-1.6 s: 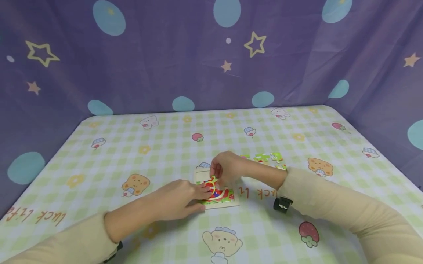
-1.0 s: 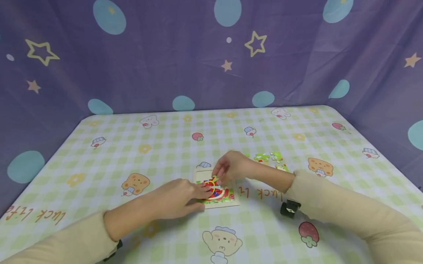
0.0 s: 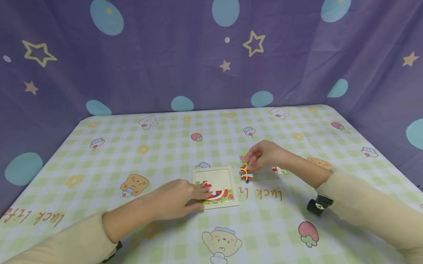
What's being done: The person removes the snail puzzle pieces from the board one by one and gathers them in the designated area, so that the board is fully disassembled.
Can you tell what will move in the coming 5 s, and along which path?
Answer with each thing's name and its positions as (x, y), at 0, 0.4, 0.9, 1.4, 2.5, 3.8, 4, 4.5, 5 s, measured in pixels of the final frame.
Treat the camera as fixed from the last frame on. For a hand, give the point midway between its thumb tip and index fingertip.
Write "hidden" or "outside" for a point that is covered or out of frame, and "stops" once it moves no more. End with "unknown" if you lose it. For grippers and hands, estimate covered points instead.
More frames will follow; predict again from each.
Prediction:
red and yellow snail shell puzzle piece: (246, 173) (264, 171) (267, 172) stops
right hand: (243, 168) (261, 167) (262, 164) (245, 165) (207, 188) (205, 188) (205, 186) (202, 184) (202, 182)

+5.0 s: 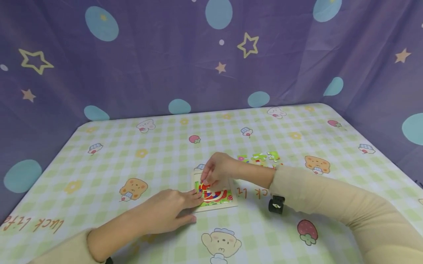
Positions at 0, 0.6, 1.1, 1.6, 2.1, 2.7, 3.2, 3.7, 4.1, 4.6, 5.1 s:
green and red side puzzle piece: (203, 186) (208, 173) (227, 177) (246, 177) (250, 175) stops
left hand: (196, 209) (196, 209) (197, 208) (196, 208) (198, 207) (196, 206) (201, 203) (205, 205) (205, 208) stops
right hand: (200, 184) (206, 171) (225, 174) (242, 173) (245, 170) (234, 173) (222, 190) stops

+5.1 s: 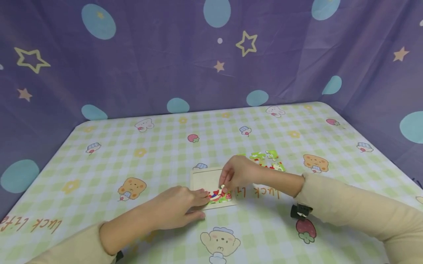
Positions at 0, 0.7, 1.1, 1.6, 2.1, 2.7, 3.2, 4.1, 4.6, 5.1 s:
red and green corner puzzle piece with flower: (225, 194) (225, 194) (232, 194) (263, 192) (282, 179) (284, 181) stops
right hand: (218, 190) (219, 190) (227, 189) (255, 188) (276, 176) (278, 175) (261, 169) (214, 191) (210, 196) (207, 197)

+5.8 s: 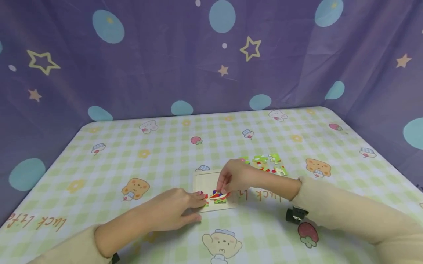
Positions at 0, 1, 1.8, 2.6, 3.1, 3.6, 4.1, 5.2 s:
red, blue and white striped puzzle piece: (219, 197) (268, 191) (269, 192) (269, 192) hidden hidden hidden hidden
left hand: (200, 211) (199, 208) (197, 194) (196, 190) (196, 190) unknown
right hand: (216, 193) (264, 186) (251, 183) (217, 191) (205, 196) (199, 199) (202, 203) (205, 197)

